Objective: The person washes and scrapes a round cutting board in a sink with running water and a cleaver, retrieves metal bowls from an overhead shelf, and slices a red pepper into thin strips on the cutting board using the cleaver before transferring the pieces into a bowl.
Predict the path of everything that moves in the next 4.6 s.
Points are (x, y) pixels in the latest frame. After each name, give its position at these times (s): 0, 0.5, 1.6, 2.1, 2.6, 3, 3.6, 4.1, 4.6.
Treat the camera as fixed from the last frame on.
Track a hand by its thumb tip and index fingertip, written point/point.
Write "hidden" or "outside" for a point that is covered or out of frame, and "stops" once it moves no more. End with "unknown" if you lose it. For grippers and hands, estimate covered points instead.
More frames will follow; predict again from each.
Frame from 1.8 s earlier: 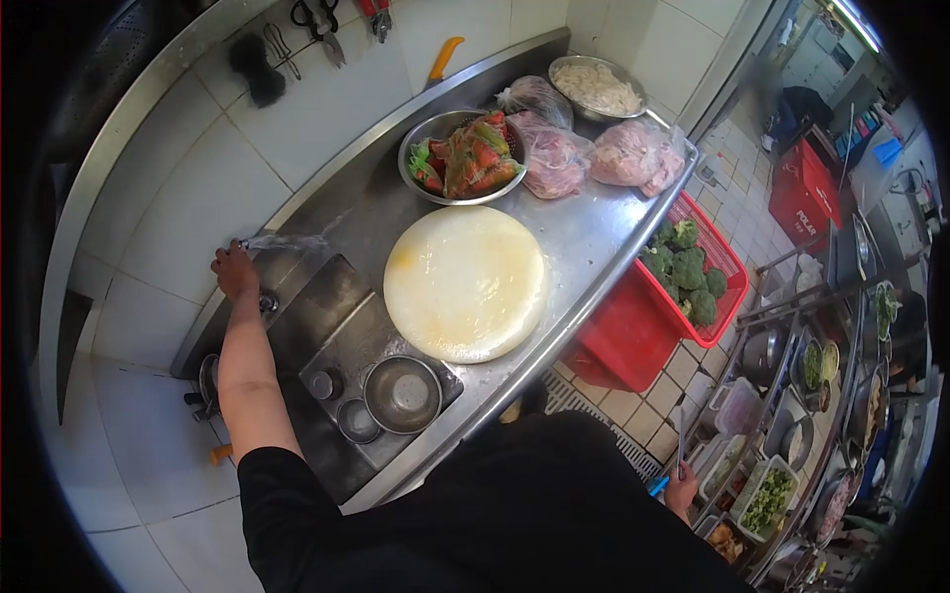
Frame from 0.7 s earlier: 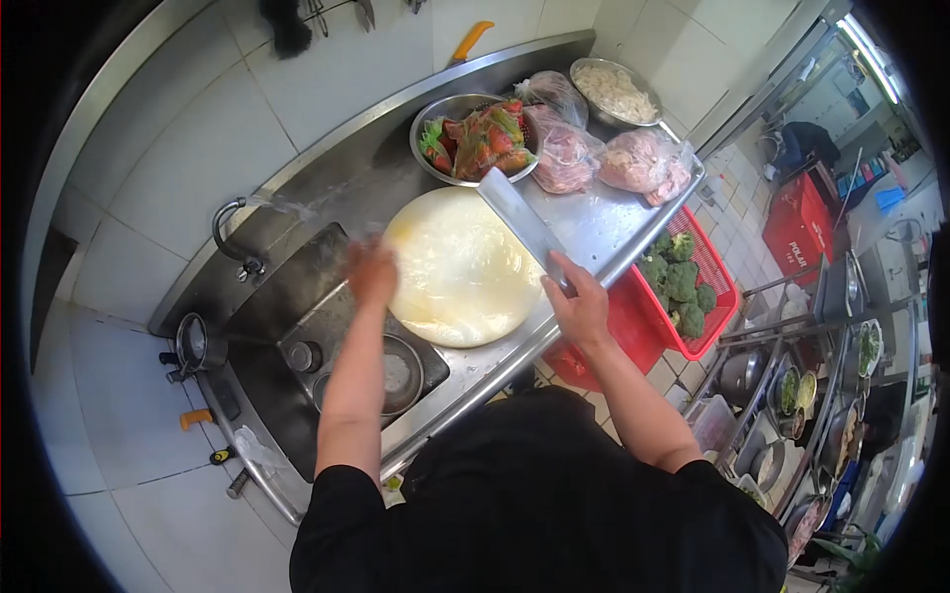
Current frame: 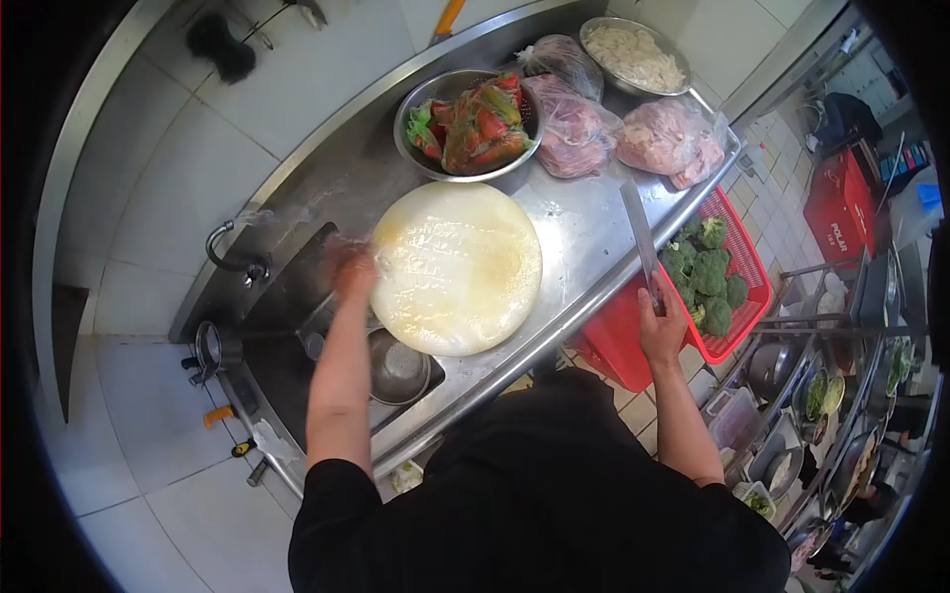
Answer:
cleaver with wooden handle: (643, 240) (580, 221) (445, 244) stops
left hand: (371, 247)/(360, 233) (504, 282)/(497, 250) (388, 288)/(351, 291) (373, 337)/(348, 342) (362, 391)/(338, 393) (462, 355)/(453, 345) (484, 376)/(480, 373) (380, 419)/(371, 415) (469, 391)/(463, 388)
right hand: (646, 293)/(659, 274) (596, 278)/(604, 254) (606, 202)/(630, 192) (542, 279)/(542, 264) (560, 198)/(575, 177) (543, 232)/(538, 210) (585, 275)/(588, 264) (442, 407)/(440, 399) (606, 244)/(614, 236)

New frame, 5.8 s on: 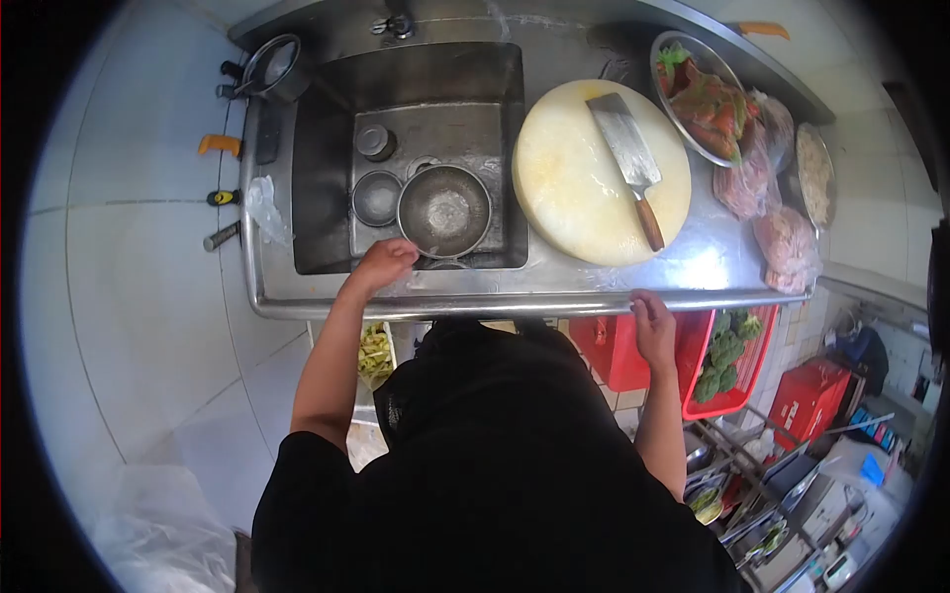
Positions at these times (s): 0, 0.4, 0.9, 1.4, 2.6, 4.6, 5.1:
cleaver with wooden handle: (629, 160) (629, 160) (629, 160) (629, 160) (629, 160) (722, 363) (737, 308)
curved chrome faucet: (395, 15) (395, 15) (395, 15) outside (381, 11) (387, 6) (387, 6)
left hand: (417, 258)/(419, 253) (385, 277)/(387, 235) (366, 136)/(364, 134) outside (377, 20)/(381, 32) (552, 91)/(511, 65) (584, 106)/(566, 112)
right hand: (639, 302)/(637, 294) (654, 415)/(648, 415) (582, 451)/(578, 453) (612, 445)/(604, 445) (559, 480)/(553, 481) (688, 399)/(706, 388) (708, 345)/(720, 334)

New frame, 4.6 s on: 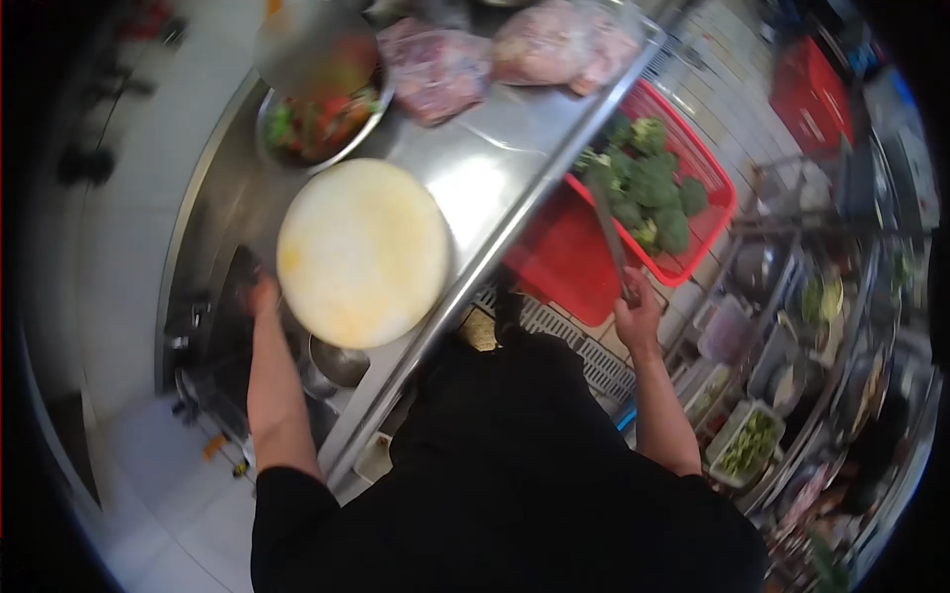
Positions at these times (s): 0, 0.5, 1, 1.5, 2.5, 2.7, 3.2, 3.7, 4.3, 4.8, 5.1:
cleaver with wooden handle: (610, 234) (486, 221) (347, 221) (349, 229) stops
plastic bag of red peppers: (327, 113) (327, 113) (327, 113) (327, 113) (327, 113) (327, 113) (342, 96) (330, 98) (343, 107) stops
left hand: (263, 262)/(240, 276) (287, 236)/(298, 241) (281, 255)/(298, 254) (281, 257)/(294, 255) (248, 233)/(245, 227) (258, 157)/(253, 154) (329, 111)/(326, 125) (330, 109)/(330, 100) unknown
right hand: (623, 297)/(630, 268) (511, 282)/(516, 255) (379, 253)/(379, 240) (408, 207)/(409, 180) (445, 149)/(445, 128) (421, 168)/(422, 141) (439, 160)/(449, 135) (435, 166)/(445, 141) (415, 159)/(424, 134) (404, 155)/(414, 129) (406, 144)/(415, 118)

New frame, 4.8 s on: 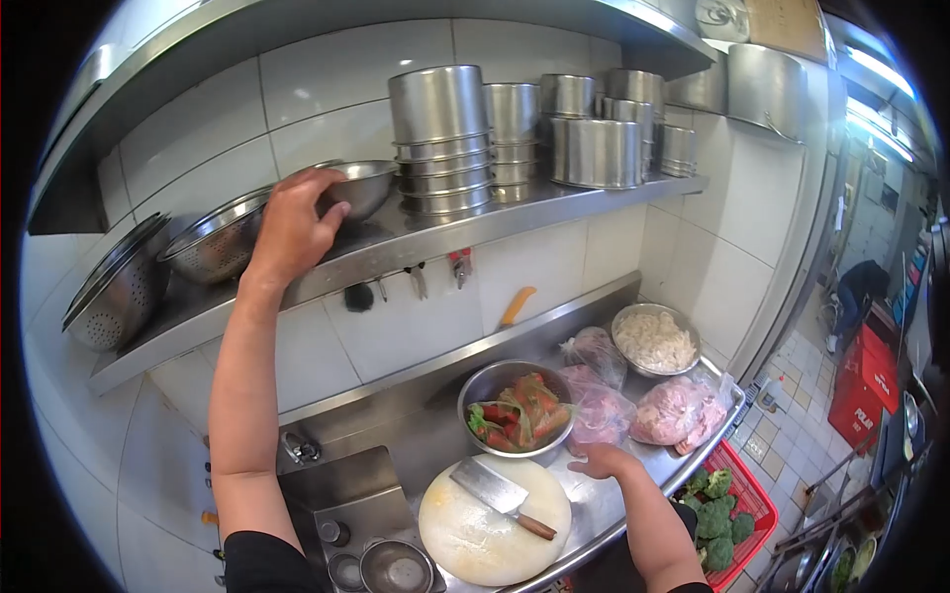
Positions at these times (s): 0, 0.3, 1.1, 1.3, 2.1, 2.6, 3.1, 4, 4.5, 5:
stack of small steel cups: (677, 150) (677, 150) (677, 150) (674, 152) (723, 176) (671, 407) (699, 422) (675, 427) (602, 465) (597, 494)
steel cup with red pepper pieces: hidden hidden hidden hidden hidden (326, 167) (314, 140) (390, 336) (438, 424) (435, 444)
left hand: (344, 209)/(340, 180) (329, 181)/(323, 170) (405, 209)/(408, 194) (401, 197)/(410, 159) (385, 173)/(373, 161) (319, 188)/(306, 182) (334, 158)/(316, 157) (304, 153)/(292, 140) (434, 424)/(429, 423) (425, 455)/(422, 440)
right hand: (571, 468)/(577, 453) (576, 462)/(582, 447) (675, 274)/(691, 263) (679, 164)/(717, 158) (721, 180)/(736, 178) (682, 417)/(684, 401) (711, 433)/(698, 424) (705, 429)/(678, 417) (631, 444)/(605, 456) (619, 480)/(598, 502)

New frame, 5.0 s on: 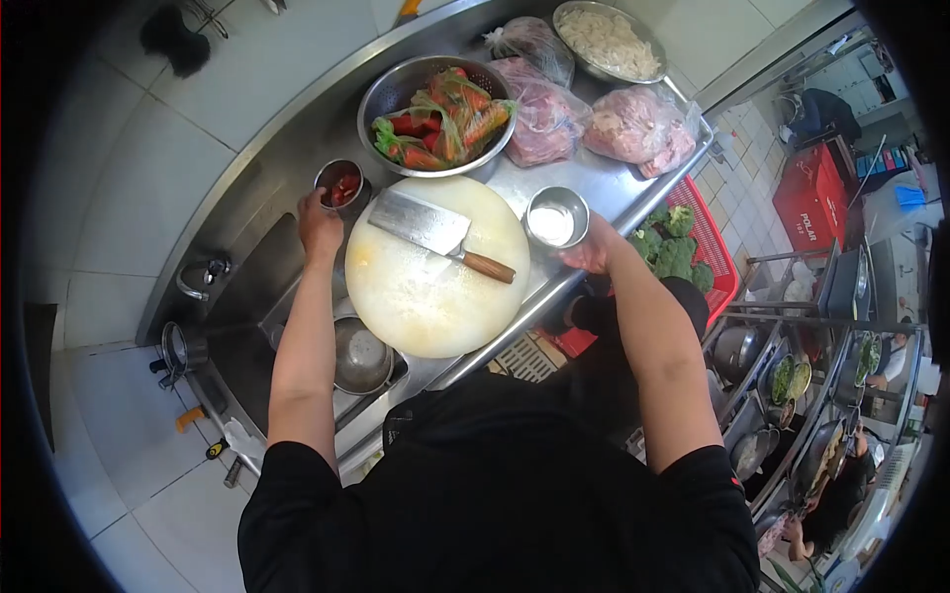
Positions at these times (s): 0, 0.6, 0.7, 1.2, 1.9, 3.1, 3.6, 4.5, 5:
cleaver with wooden handle: (435, 233) (434, 231) (440, 226) (495, 165) (455, 251) stops
stack of small steel cups: (557, 219) (545, 211) (545, 211) (545, 211) (562, 214) (581, 228) (588, 214) (598, 201) hidden
small empty steel cup: hidden hidden hidden hidden hidden (576, 186) (532, 179) (534, 190) (534, 190)
left hand: (333, 208)/(324, 189) (415, 268)/(413, 254) (448, 291)/(453, 277) (388, 290)/(359, 264) (529, 181)/(524, 167) (550, 172)/(540, 175) (508, 170)/(499, 165) (406, 135)/(411, 123) (401, 132)/(414, 107)
right hand: (580, 202)/(557, 229) (476, 273)/(479, 249) (486, 266)/(488, 240) (549, 236)/(552, 204) (569, 201)/(572, 191) (603, 176)/(611, 190) (616, 219)/(619, 207) (615, 196)/(618, 181) unknown

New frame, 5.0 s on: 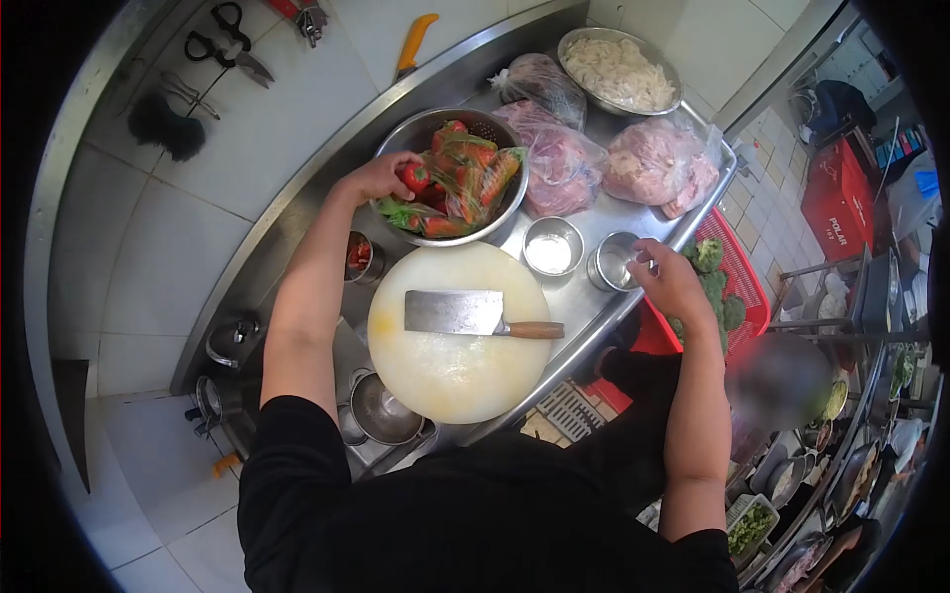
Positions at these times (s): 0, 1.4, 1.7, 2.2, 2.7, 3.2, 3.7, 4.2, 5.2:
cleaver with wooden handle: (473, 316) (503, 366) (506, 369) (501, 364) (497, 361) (502, 364) (509, 364) (500, 367) (504, 291)
red pepper: (413, 176) (474, 367) (475, 370) (477, 369) (476, 366) (466, 363) (457, 371) (457, 374) (425, 354)
left hand: (411, 200)/(422, 170) (480, 378)/(471, 358) (480, 378)/(474, 353) (480, 379)/(478, 355) (480, 378)/(476, 354) (468, 374)/(460, 342) (457, 383)/(440, 365) (461, 388)/(442, 371) (473, 387)/(468, 379)

